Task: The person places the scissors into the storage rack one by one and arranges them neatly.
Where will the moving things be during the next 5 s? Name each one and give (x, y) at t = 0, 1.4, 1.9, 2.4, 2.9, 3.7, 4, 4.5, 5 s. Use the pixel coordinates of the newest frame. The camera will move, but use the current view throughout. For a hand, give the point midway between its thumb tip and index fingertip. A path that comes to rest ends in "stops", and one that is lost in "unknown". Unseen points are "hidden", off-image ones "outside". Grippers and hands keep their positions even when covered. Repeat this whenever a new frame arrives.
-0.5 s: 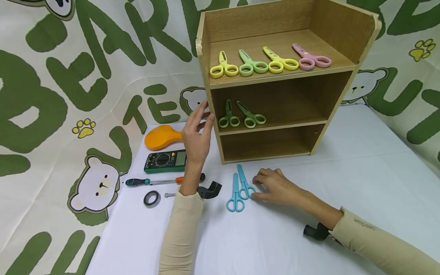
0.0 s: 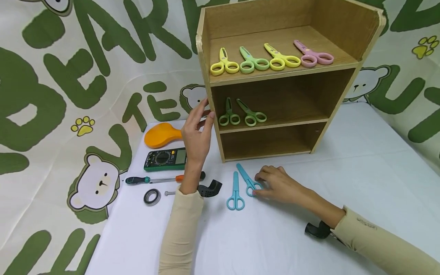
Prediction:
blue scissors: (249, 182) (275, 109) (272, 111) stops
blue scissors: (236, 194) (236, 194) (236, 194) (236, 194) (236, 194) (243, 192) (241, 189) (252, 185) (262, 186)
right hand: (251, 190) (276, 117) (273, 117) (271, 120) (243, 189) (241, 202) (245, 200) (252, 197) (262, 198)

